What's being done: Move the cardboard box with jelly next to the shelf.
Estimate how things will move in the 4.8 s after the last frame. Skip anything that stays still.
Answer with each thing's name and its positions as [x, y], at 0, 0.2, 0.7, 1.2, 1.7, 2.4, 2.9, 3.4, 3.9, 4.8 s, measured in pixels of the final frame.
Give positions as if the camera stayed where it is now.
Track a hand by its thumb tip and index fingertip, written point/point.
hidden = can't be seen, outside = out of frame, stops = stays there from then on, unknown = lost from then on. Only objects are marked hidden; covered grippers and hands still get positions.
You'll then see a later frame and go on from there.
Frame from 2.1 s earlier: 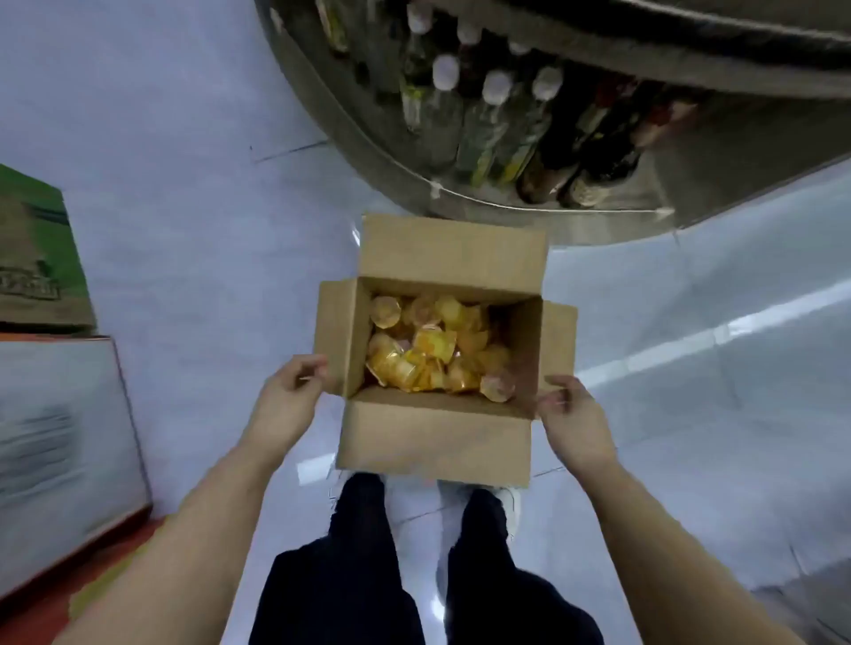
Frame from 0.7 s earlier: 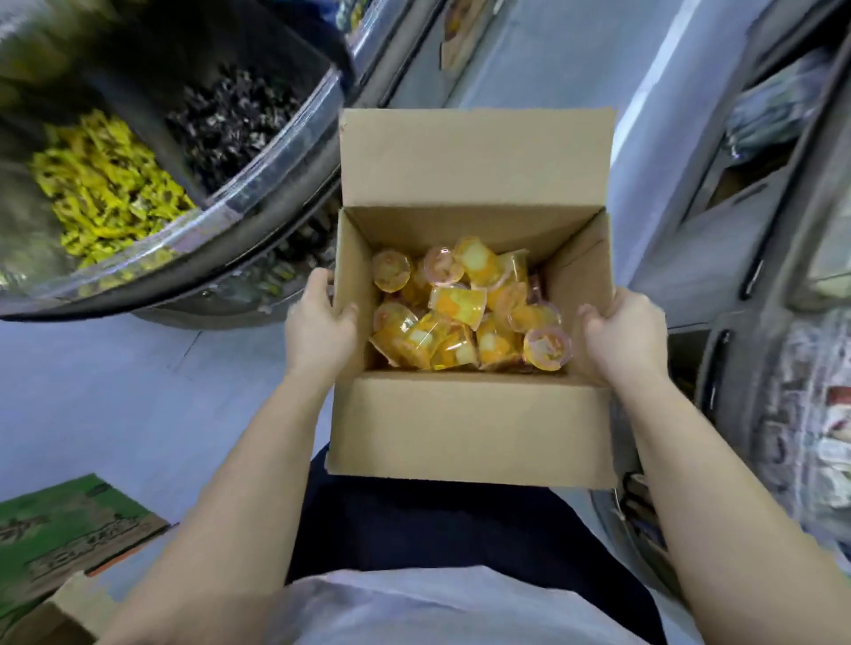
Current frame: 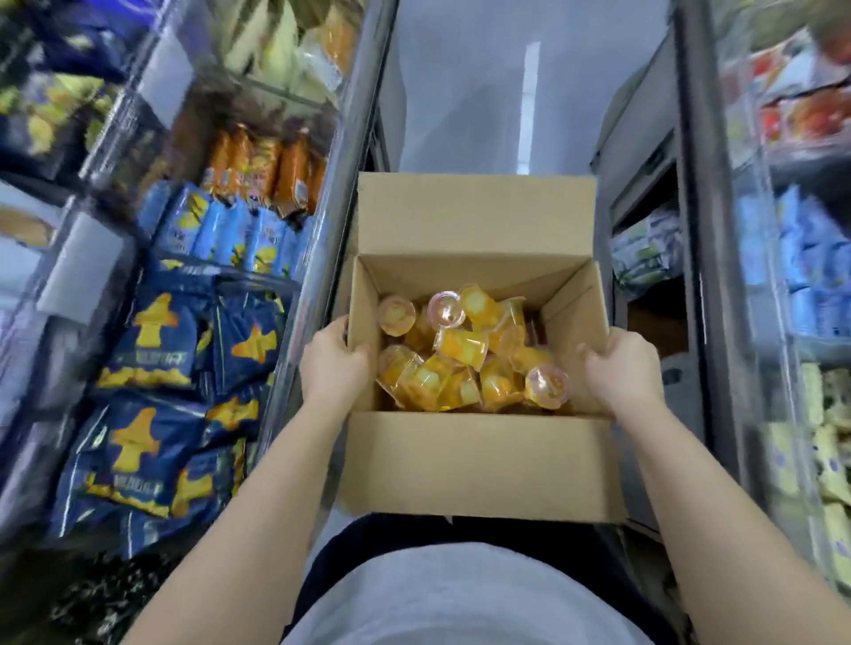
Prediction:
open cardboard box: [479, 339] [502, 225] outside outside outside outside outside outside outside [375, 1]
left hand: [360, 343]/[365, 321] [402, 218]/[403, 201] outside outside outside outside outside outside outside outside
right hand: [585, 342]/[587, 353] [598, 229]/[599, 237] outside outside outside outside outside outside outside outside

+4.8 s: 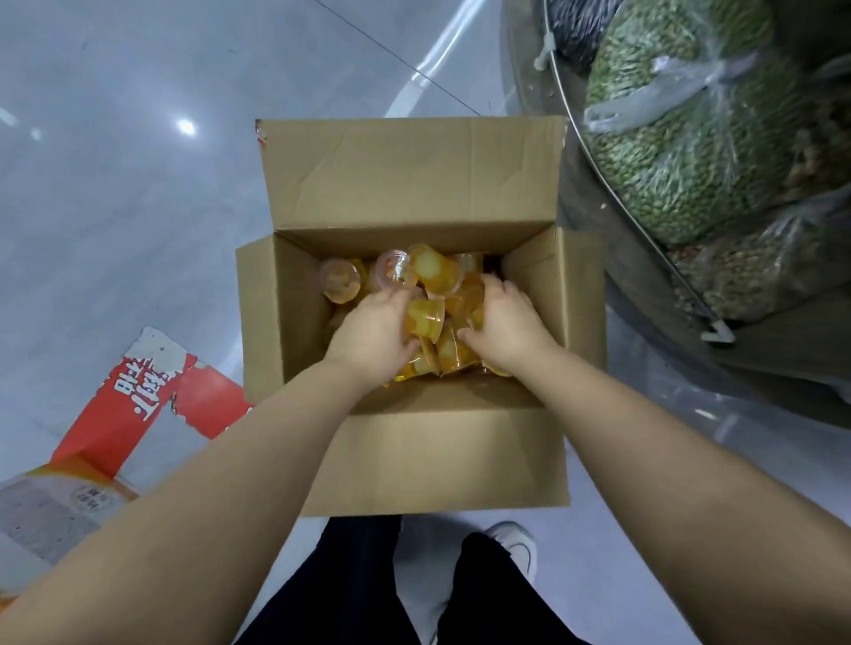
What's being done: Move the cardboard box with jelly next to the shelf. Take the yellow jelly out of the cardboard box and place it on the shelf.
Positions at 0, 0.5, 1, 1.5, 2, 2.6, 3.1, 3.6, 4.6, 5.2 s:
yellow jelly cup: [420, 319] [374, 332] hidden hidden hidden hidden hidden hidden hidden hidden
yellow jelly cup: [468, 309] [495, 345] hidden hidden hidden hidden hidden hidden hidden hidden
left hand: [418, 337]/[420, 288] [412, 359]/[382, 296] unknown
right hand: [457, 328]/[478, 276] [476, 369]/[502, 294] unknown

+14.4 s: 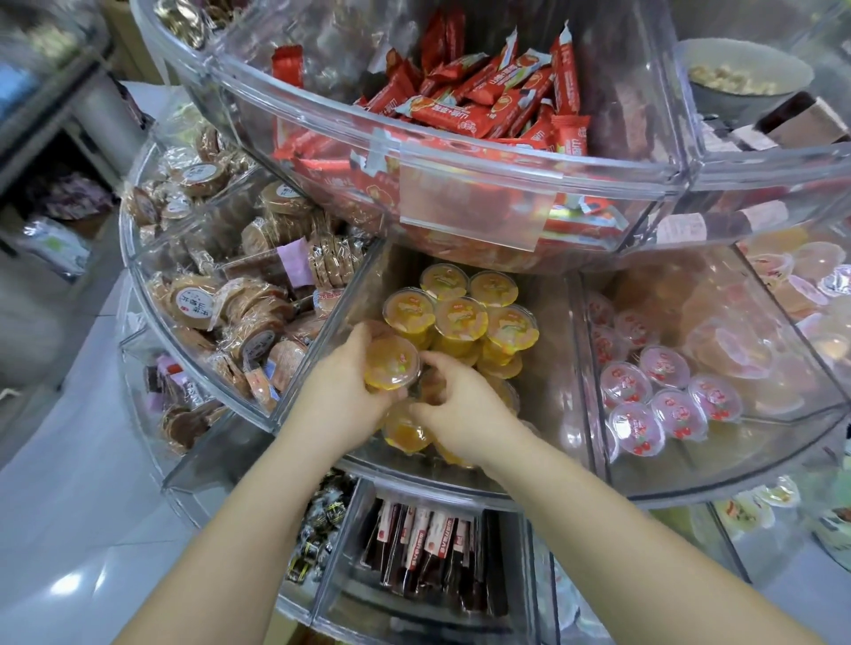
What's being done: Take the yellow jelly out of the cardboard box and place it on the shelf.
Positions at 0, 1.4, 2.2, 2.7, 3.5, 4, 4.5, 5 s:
yellow jelly cup: hidden hidden hidden hidden outside outside [264, 627] [457, 384]
yellow jelly cup: hidden hidden hidden hidden hidden outside [408, 605] [529, 407]
left hand: [409, 384]/[388, 324] [491, 355]/[508, 331] [217, 510]/[223, 497] outside outside outside [350, 638]/[239, 608] [492, 423]/[465, 356]
right hand: [401, 401]/[406, 349] [493, 386]/[502, 328] [305, 498]/[292, 498] outside outside/[343, 638] outside outside/[353, 603] [478, 437]/[521, 383]

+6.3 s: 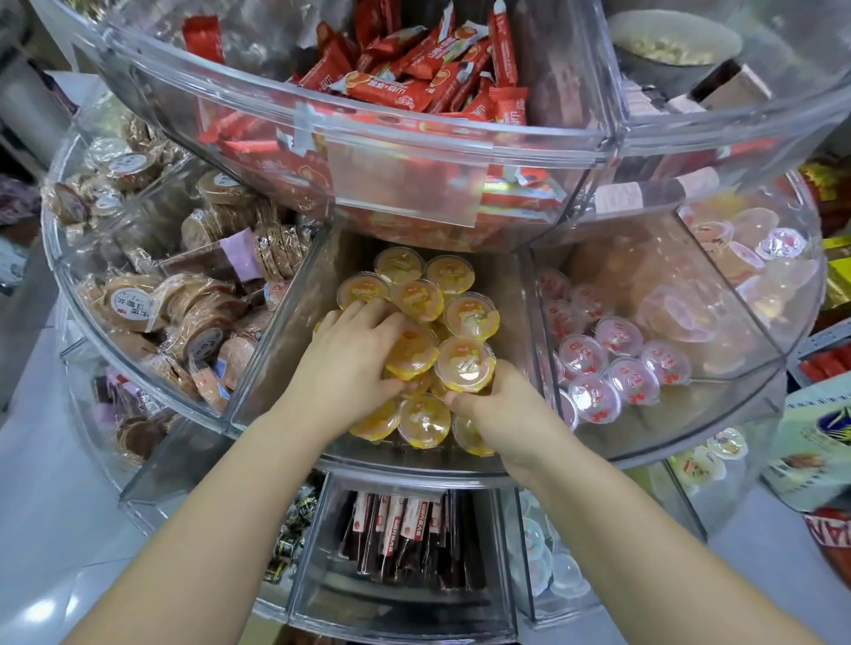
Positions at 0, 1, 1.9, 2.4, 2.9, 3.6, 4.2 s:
yellow jelly cup: hidden hidden outside outside outside [316, 392] [321, 385]
yellow jelly cup: hidden hidden outside outside outside [408, 403] [364, 408]
left hand: [413, 381]/[415, 323] outside outside outside outside/[141, 600] [348, 424]/[329, 346] [332, 421]/[309, 357]
right hand: [441, 388]/[443, 369] outside outside outside outside/[244, 601] [368, 445]/[384, 357] [363, 433]/[348, 372]

